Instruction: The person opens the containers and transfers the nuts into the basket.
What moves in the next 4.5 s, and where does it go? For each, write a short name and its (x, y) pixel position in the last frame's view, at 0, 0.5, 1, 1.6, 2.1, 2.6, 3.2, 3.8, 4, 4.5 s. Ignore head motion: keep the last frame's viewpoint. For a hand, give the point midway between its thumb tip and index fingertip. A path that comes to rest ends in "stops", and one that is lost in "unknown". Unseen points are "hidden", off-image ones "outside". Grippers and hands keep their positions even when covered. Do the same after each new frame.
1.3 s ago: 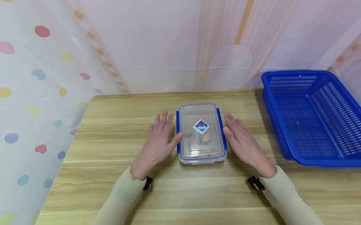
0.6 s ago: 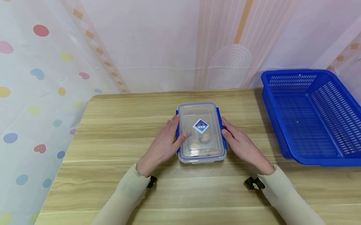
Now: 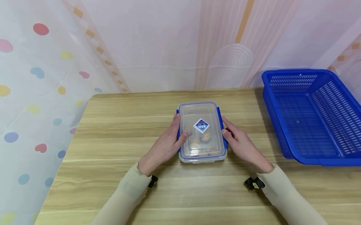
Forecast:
right hand: (213, 122) (218, 124) (219, 124) (220, 124) (213, 125) (208, 127) (207, 128) unknown

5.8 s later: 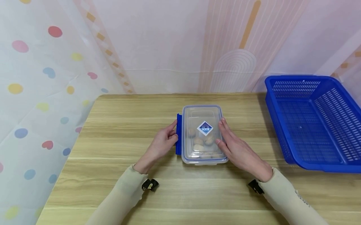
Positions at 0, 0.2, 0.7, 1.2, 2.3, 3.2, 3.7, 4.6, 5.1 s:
clear plastic lid with blue seal: (205, 133) (205, 133) (205, 133) (205, 133) (204, 133) (204, 130) (204, 128) (189, 126) (177, 127)
left hand: (169, 127) (169, 127) (169, 129) (171, 132) (178, 134) (177, 132) (174, 129) (159, 129) (147, 130)

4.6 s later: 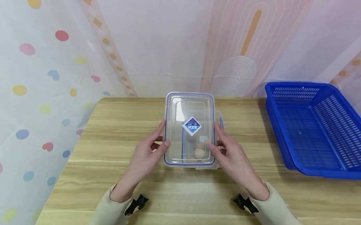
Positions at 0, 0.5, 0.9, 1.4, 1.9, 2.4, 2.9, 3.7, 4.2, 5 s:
clear plastic lid with blue seal: (190, 129) (179, 130) (168, 132) (158, 133) (158, 131) (169, 125) (178, 123) (188, 132) (184, 133) (163, 134)
left hand: (160, 131) (148, 133) (139, 135) (129, 135) (126, 133) (138, 131) (146, 132) (153, 131) (147, 131) (130, 134)
right hand: (203, 134) (192, 134) (182, 136) (172, 136) (173, 133) (185, 129) (196, 129) (206, 127) (202, 129) (182, 131)

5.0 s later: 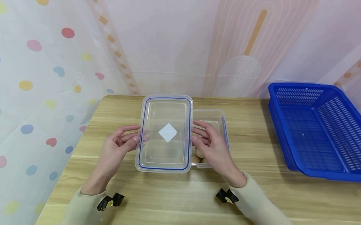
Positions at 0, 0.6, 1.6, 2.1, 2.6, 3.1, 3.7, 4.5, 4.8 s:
clear plastic lid with blue seal: (166, 133) (150, 133) (140, 140) (140, 143) stops
left hand: (133, 132) (119, 132) (112, 138) (112, 141) (114, 142) (110, 137) (126, 133) (177, 137) (182, 138)
right hand: (184, 129) (166, 132) (152, 138) (151, 142) (149, 145) (149, 145) (167, 144) (207, 132) (207, 132)

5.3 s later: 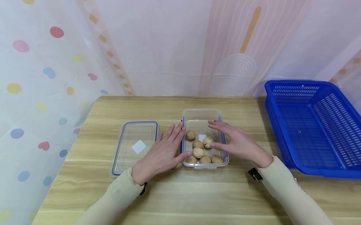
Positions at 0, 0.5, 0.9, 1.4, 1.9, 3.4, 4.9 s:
pale cracked walnut: (208, 142) (208, 142) (209, 142) (208, 143) (208, 138) (237, 137) (309, 133)
right hand: (201, 135) (198, 139) (198, 142) (198, 142) (197, 137) (227, 137) (302, 128)

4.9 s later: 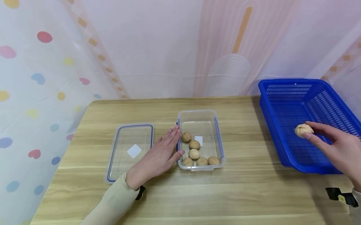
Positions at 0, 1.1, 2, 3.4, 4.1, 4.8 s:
pale cracked walnut: (303, 131) (298, 144) (295, 146) stops
right hand: (296, 127) (287, 141) (283, 144) (278, 133) (221, 135) (196, 132)

